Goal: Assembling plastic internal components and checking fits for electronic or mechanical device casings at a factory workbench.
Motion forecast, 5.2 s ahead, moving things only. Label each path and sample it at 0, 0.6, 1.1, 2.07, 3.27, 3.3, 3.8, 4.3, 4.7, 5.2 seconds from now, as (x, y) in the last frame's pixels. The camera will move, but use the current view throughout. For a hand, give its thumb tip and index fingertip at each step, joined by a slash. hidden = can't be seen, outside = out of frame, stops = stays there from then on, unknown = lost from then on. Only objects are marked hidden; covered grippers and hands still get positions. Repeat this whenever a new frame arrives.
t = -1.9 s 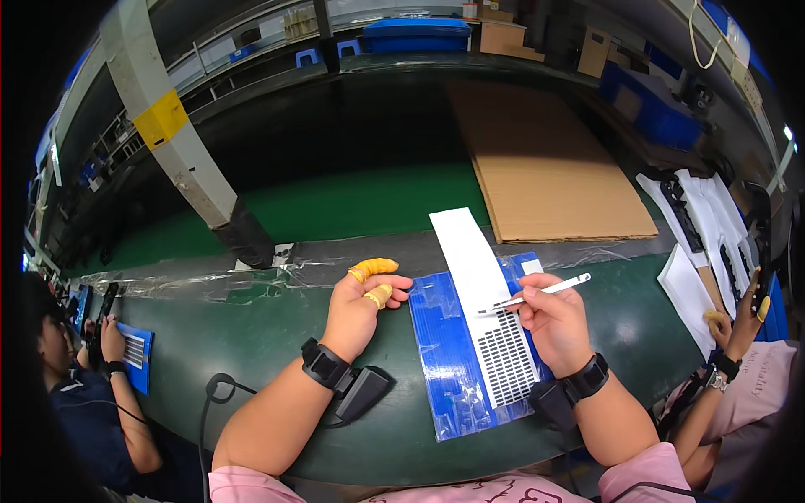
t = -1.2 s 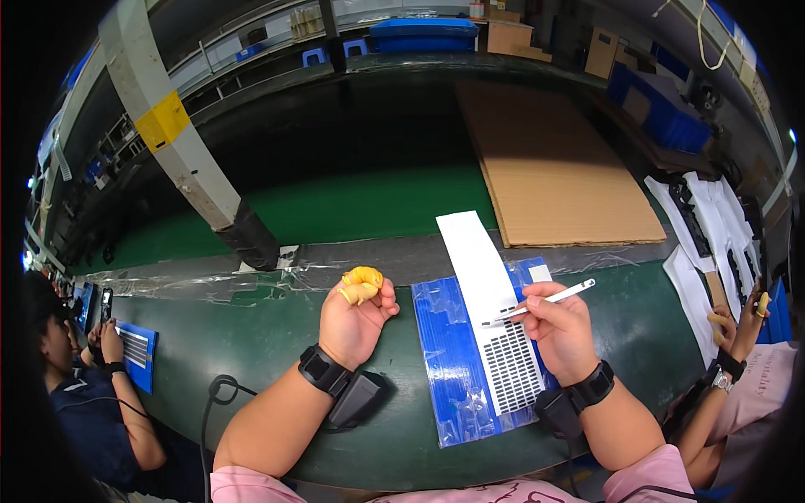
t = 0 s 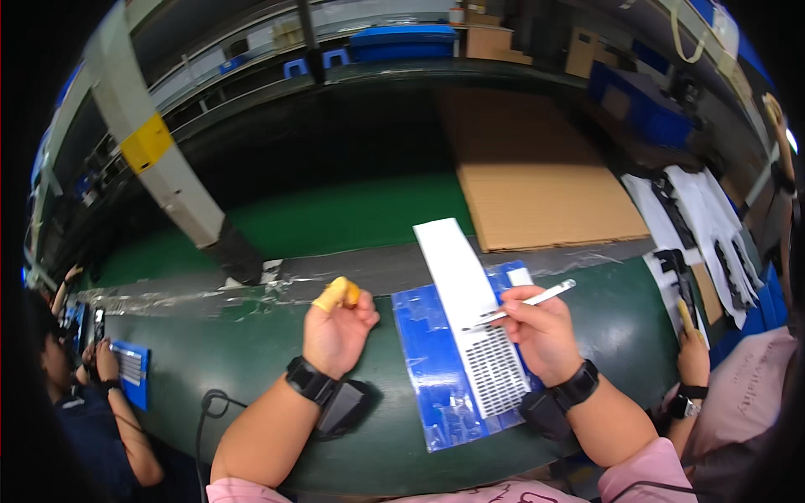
metal tweezers: (525, 304) (578, 245) (565, 253) (546, 286) stops
left hand: (336, 279)/(351, 296) (343, 274)/(353, 279) (362, 286)/(366, 282) (371, 283)/(388, 288) (414, 297)/(414, 300) (415, 298)/(413, 301) (406, 298)/(409, 299) stops
right hand: (511, 302)/(507, 295) (564, 237)/(564, 238) (556, 245)/(552, 244) (557, 274)/(547, 270) (563, 274)/(548, 267) (563, 274)/(548, 267) (554, 273)/(544, 267) (555, 275)/(545, 269) stops

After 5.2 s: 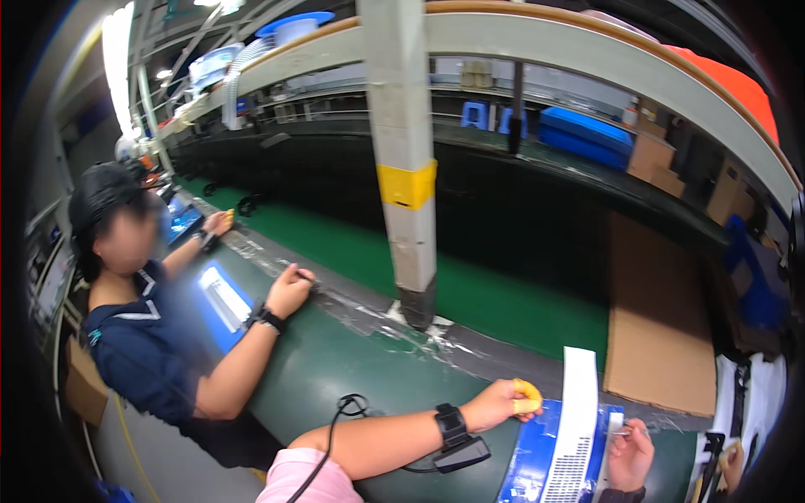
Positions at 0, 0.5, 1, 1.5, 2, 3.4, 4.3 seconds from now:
metal tweezers: (626, 433) (627, 434) (627, 427) (629, 431) (627, 433) (626, 434) (638, 446)
left hand: (537, 404)/(539, 405) (538, 401)/(540, 403) (537, 398)/(539, 400) (541, 402)/(543, 403) (540, 404)/(542, 404) (524, 386)/(536, 383) (510, 380)/(551, 380)

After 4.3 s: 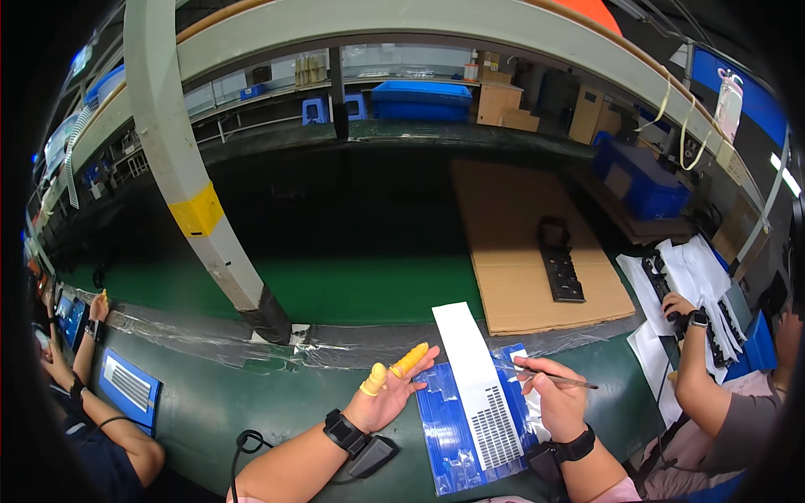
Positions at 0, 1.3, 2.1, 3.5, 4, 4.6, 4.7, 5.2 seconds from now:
metal tweezers: (553, 377) (608, 371) (498, 425) (554, 391) (529, 388) (545, 387) (541, 395) (478, 405)
black plastic device casing: (560, 262) (526, 358) (421, 393) (424, 379) (408, 386) (409, 391) (406, 392) (396, 394)
left hand: (376, 363)/(427, 346) (476, 382)/(477, 354) (410, 416)/(417, 388) (414, 434)/(373, 372) (366, 409)/(362, 379) (377, 401)/(381, 374) (374, 405)/(380, 375) (379, 407)/(382, 377)
right hand: (537, 377)/(527, 361) (608, 368)/(607, 356) (480, 432)/(492, 409) (538, 393)/(545, 379) (515, 390)/(520, 380) (540, 386)/(544, 370) (530, 397)/(536, 375) (460, 407)/(466, 385)

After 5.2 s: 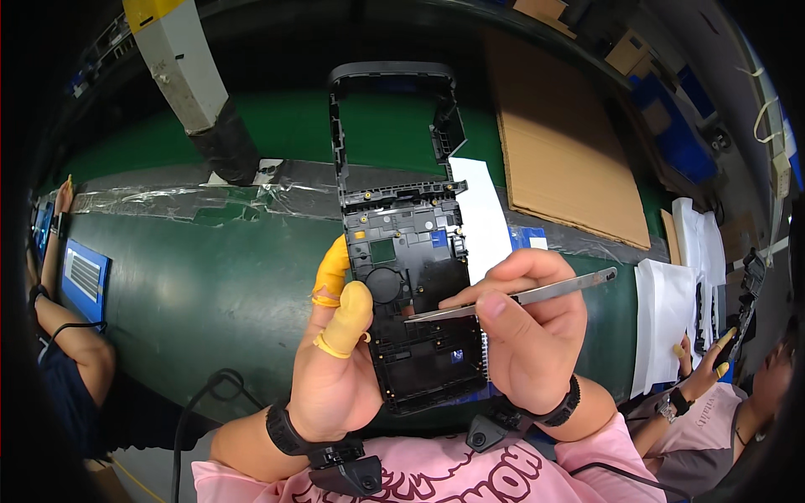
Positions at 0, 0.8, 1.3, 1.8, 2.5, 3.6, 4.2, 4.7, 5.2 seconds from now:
metal tweezers: (516, 299) (507, 290) (511, 346) (514, 342) (518, 311) (506, 306) (606, 273) (569, 276) (556, 252)
black plastic device casing: (407, 254) (413, 246) (392, 247) (362, 217) (382, 229) (373, 225) (432, 257) (519, 110) (519, 110)
left hand: (359, 279)/(369, 230) (357, 279)/(370, 232) (376, 294)/(364, 228) (363, 306)/(344, 225) (371, 289)/(360, 223) (399, 322)/(362, 228) (420, 350)/(383, 223) (364, 114)/(329, 82) (468, 330)/(478, 252)
right hand: (489, 299)/(501, 263) (470, 293)/(481, 260) (466, 358)/(474, 324) (470, 352)/(477, 325) (485, 326)/(489, 290) (469, 319)/(468, 282) (604, 269)/(605, 254) (565, 268)/(566, 262) (539, 251)/(545, 241)

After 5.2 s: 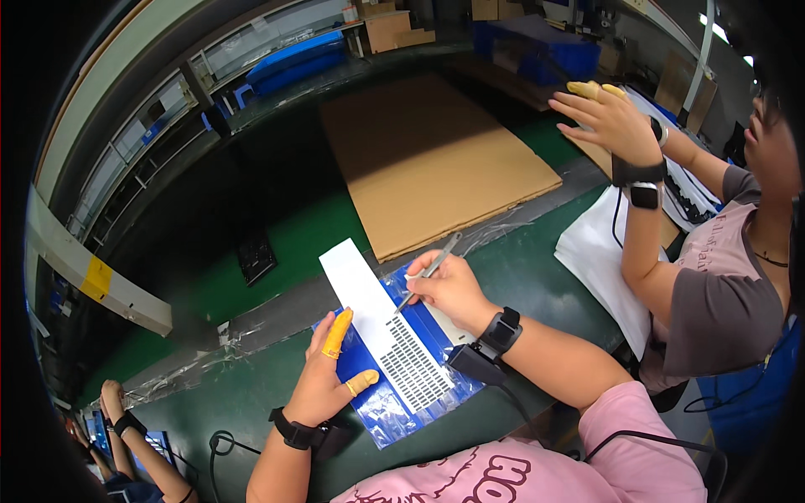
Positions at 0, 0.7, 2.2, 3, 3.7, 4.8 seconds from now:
metal tweezers: (428, 273) (433, 274) (435, 273) (400, 450) (397, 435) (334, 337)
left hand: (377, 377)/(351, 319) (381, 385)/(353, 320) (278, 313)/(292, 302) (281, 319)/(296, 307) (326, 326)/(324, 311) (332, 347)/(332, 325)
right hand: (409, 284)/(411, 271) (413, 286)/(413, 276) (433, 267)/(430, 268) (424, 493)/(408, 488) outside (337, 333)/(326, 322)

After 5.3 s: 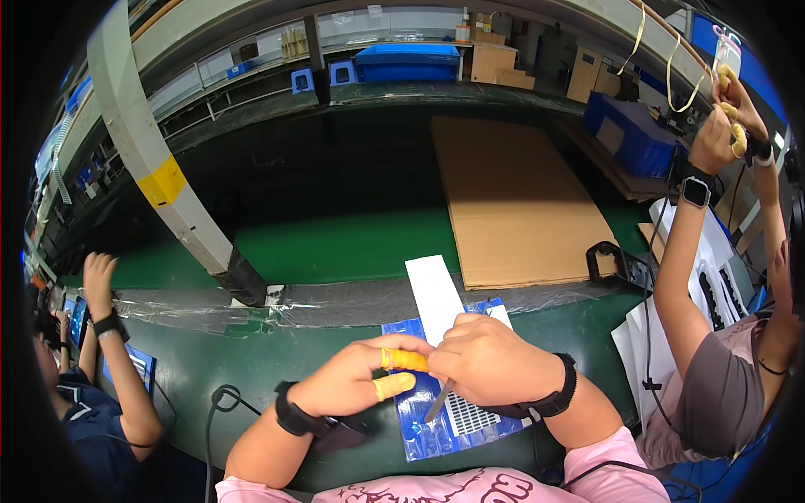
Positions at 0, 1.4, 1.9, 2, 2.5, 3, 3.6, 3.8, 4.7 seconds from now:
metal tweezers: (441, 396) (469, 391) (471, 362) (463, 362) (477, 363) (471, 383) (487, 380) (491, 409) (525, 444)
left hand: (413, 383)/(427, 370) (366, 427)/(424, 362) (361, 432)/(412, 355) (370, 430)/(423, 346) (353, 423)/(421, 337) (357, 429)/(417, 343) unknown
right hand: (445, 374)/(448, 371) (443, 358)/(448, 354) (442, 346)/(449, 342) (441, 345)/(448, 344) (442, 347)/(440, 331) (436, 351)/(438, 347) (444, 350)/(447, 342) (437, 385)/(446, 375) (462, 418)/(476, 402)

